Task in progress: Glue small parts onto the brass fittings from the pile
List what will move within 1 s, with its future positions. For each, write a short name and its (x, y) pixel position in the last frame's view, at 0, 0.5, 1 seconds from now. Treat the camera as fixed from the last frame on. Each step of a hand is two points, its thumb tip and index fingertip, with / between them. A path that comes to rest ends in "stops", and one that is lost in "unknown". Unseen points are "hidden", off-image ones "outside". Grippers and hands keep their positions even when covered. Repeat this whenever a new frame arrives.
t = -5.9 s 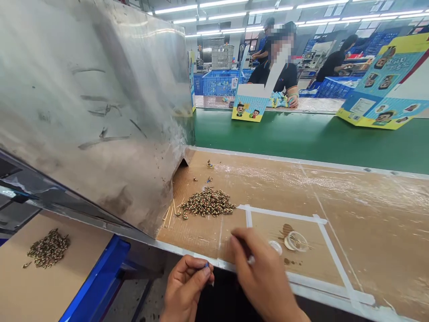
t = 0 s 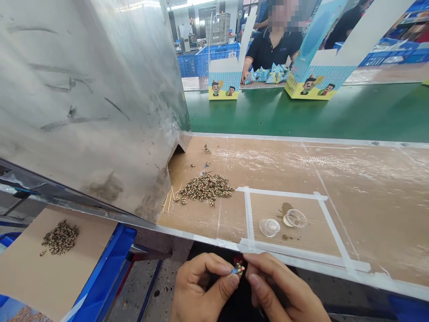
brass fitting: (240, 268) (243, 276) (247, 275)
left hand: (239, 277)/(231, 279) (244, 280)/(236, 278) (245, 277)/(243, 279)
right hand: (254, 274)/(246, 260) (255, 283)/(248, 287) (255, 277)/(249, 282)

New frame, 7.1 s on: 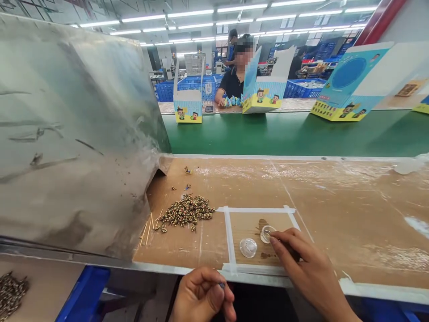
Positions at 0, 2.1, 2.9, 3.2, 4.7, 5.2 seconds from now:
wooden toothpick: (275, 234) (290, 253) (277, 239) stops
small blue part: (222, 285) (228, 301) (172, 279) (160, 287) (212, 306) (220, 317)
brass fitting: hidden hidden hidden hidden (217, 306) (224, 319)
left hand: (224, 290)/(223, 284) (230, 305)/(227, 302) (176, 281)/(174, 282) (164, 291)/(165, 290) (213, 309)/(213, 310) (219, 321)/outside
right hand: (274, 240)/(270, 241) (300, 254)/(297, 252) (211, 253)/(210, 261) (194, 230)/(196, 235) (224, 313)/(209, 311) (230, 321)/outside

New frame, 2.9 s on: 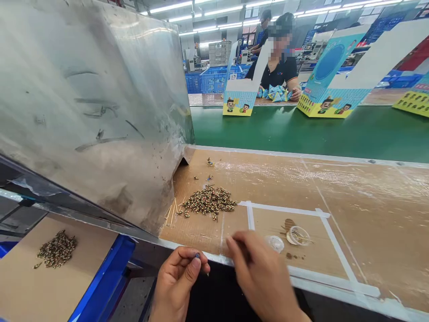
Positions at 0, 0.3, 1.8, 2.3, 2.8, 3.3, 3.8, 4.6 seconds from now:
small blue part: (198, 256) (187, 261) (237, 286) (243, 298) (250, 307) (249, 306) (248, 303) (248, 294)
brass fitting: hidden hidden (243, 287) (248, 301) (254, 308) (252, 305) (253, 301) (254, 297)
left hand: (203, 258)/(198, 258) (192, 264)/(190, 264) (239, 289)/(238, 291) (243, 301)/(243, 303) (253, 311)/(251, 317) (252, 308)/(250, 316) (249, 308)/(250, 310) (253, 297)/(249, 298)
right hand: (235, 239)/(233, 247) (215, 217)/(216, 222) (249, 296)/(237, 290) (254, 303)/(241, 304) (264, 309)/(245, 308) (266, 307)/(244, 299) (261, 307)/(248, 285) (262, 295)/(257, 304)

